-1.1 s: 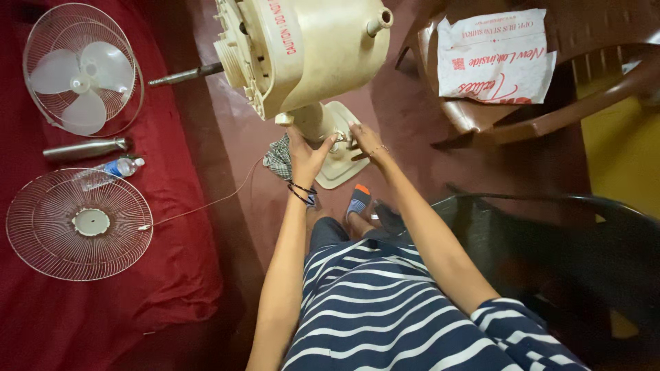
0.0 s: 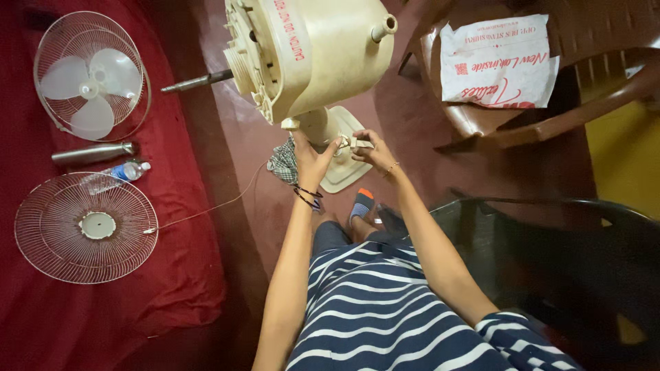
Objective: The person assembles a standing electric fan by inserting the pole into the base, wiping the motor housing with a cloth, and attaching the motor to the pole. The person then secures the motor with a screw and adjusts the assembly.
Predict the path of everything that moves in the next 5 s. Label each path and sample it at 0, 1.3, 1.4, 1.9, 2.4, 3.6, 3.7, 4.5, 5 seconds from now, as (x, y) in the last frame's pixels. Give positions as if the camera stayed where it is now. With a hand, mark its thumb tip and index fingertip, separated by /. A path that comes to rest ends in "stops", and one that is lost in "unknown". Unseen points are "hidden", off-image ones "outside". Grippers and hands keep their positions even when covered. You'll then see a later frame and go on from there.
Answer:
cream wing-knob screw: (357, 143) (355, 142) (355, 142) (354, 142) (353, 141) (349, 141) (354, 141) (345, 152) (360, 144)
left hand: (338, 141)/(307, 118) (339, 140)/(308, 118) (339, 140)/(308, 116) (340, 141)/(305, 117) (340, 142)/(306, 117) (338, 143)/(308, 120) (340, 142)/(310, 120) (342, 155)/(305, 120) (336, 151)/(308, 123)
right hand: (357, 142)/(356, 135) (355, 133)/(354, 133) (354, 142)/(354, 136) (358, 137)/(357, 149) (356, 142)/(354, 142) (354, 125)/(354, 130) (355, 142)/(354, 131) (339, 158)/(334, 151) (361, 152)/(357, 134)

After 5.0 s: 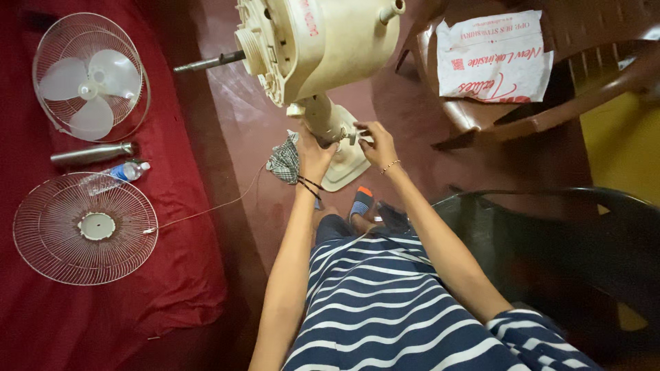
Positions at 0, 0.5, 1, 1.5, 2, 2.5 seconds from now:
right hand: (361, 144)/(357, 126) (355, 127)/(352, 148) (357, 126)/(356, 141) (352, 127)/(356, 129) (351, 122)/(354, 127) (355, 124)/(357, 140)

